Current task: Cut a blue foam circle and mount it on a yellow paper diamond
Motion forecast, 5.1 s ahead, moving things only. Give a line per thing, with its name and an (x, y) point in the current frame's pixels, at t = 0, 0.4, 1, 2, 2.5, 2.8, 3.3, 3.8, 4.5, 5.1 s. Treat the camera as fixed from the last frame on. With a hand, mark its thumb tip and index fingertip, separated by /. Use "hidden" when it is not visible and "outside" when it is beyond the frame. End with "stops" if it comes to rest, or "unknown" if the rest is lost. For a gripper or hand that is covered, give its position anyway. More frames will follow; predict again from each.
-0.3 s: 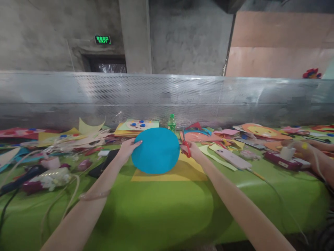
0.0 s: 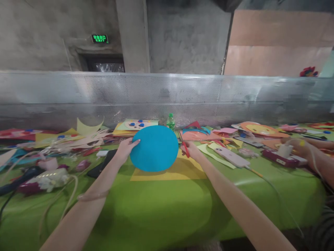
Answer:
blue foam circle: (154, 149) (154, 149) (154, 149) (155, 149) (154, 149) (154, 149) (153, 149) (152, 146) (151, 142) (138, 132)
left hand: (141, 140)/(140, 139) (141, 140)/(141, 139) (141, 140)/(141, 139) (142, 141)/(142, 139) (141, 140)/(141, 139) (141, 140)/(140, 138) (140, 140)/(140, 138) (138, 139)/(138, 137) (137, 139)/(137, 138) (128, 138)/(128, 136)
right hand: (181, 148)/(182, 149) (180, 151)/(179, 151) (180, 151)/(180, 151) (180, 151)/(181, 152) (180, 151)/(183, 152) (181, 151)/(183, 153) (180, 151)/(182, 153) (180, 148)/(182, 150) (180, 141)/(180, 149) (187, 143)/(188, 145)

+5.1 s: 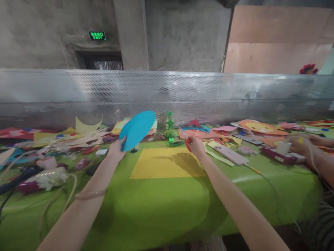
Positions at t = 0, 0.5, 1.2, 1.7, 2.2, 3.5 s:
blue foam circle: (137, 130) (141, 133) (142, 134) (143, 134) (142, 134) (150, 151)
red-handled scissors: (187, 141) (196, 136) (200, 142) (200, 142) (202, 142) hidden
left hand: (127, 136)/(127, 135) (129, 137)/(129, 136) (130, 137)/(130, 137) (131, 138)/(131, 138) (130, 138)/(131, 138) (136, 149)/(137, 147)
right hand: (186, 141)/(188, 143) (195, 140)/(196, 141) (202, 150)/(202, 148) (202, 149)/(202, 147) (203, 148)/(204, 147) (189, 150)/(192, 151)

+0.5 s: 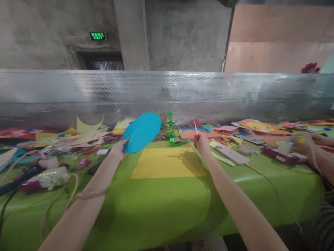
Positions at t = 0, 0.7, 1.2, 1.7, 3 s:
blue foam circle: (142, 133) (143, 134) (144, 134) (143, 134) (150, 151)
red-handled scissors: (197, 136) (201, 142) (201, 142) (202, 142) hidden
left hand: (130, 137)/(130, 136) (131, 137)/(131, 137) (131, 138)/(131, 137) (131, 138)/(131, 137) (137, 149)/(137, 147)
right hand: (196, 140)/(196, 140) (203, 150)/(202, 147) (203, 149)/(202, 147) (204, 148)/(204, 146) (190, 149)/(192, 151)

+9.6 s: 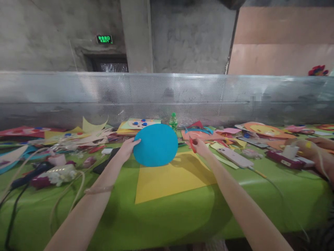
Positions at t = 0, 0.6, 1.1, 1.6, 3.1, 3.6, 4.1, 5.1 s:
blue foam circle: (156, 145) (155, 147) (156, 164) (155, 162) (157, 163) (159, 165) stops
red-handled scissors: hidden (189, 146) (188, 149) (187, 150) stops
left hand: (143, 140)/(142, 138) (144, 140)/(144, 139) (150, 152)/(150, 152) (149, 150)/(149, 150) (148, 152)/(148, 153) (149, 155)/(148, 157) unknown

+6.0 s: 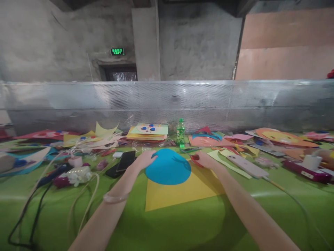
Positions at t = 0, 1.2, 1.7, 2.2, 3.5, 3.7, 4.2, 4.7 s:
red-handled scissors: (194, 158) (194, 158) (194, 158) (194, 158) (194, 158) (194, 158) (194, 154) (198, 149)
left hand: (159, 156)/(158, 157) (158, 155)/(158, 154) (157, 155)/(157, 155) (157, 156)/(157, 156) (155, 151)/(155, 153) (155, 151)/(154, 154) (155, 150)/(154, 153) (155, 149)/(155, 151)
right hand: (192, 160)/(196, 161) (192, 159)/(196, 161) (192, 160)/(196, 162) (191, 160)/(196, 162) (191, 160)/(196, 162) (192, 160)/(196, 162) (193, 155)/(195, 156) (197, 150)/(199, 152)

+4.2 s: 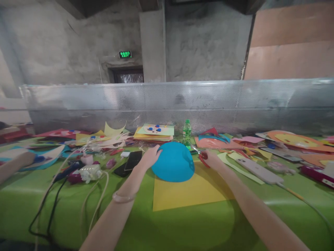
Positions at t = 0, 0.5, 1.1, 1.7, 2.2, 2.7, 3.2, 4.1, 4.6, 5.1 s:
blue foam circle: (173, 162) (173, 161) (174, 163) (174, 162) (174, 162) (175, 166) (175, 170) stops
left hand: (162, 150)/(161, 153) (162, 150)/(162, 151) (163, 151)/(162, 153) (163, 151)/(162, 152) (163, 151)/(162, 153) (165, 156)/(164, 148) (157, 153)/(155, 140) (160, 160)/(164, 141) stops

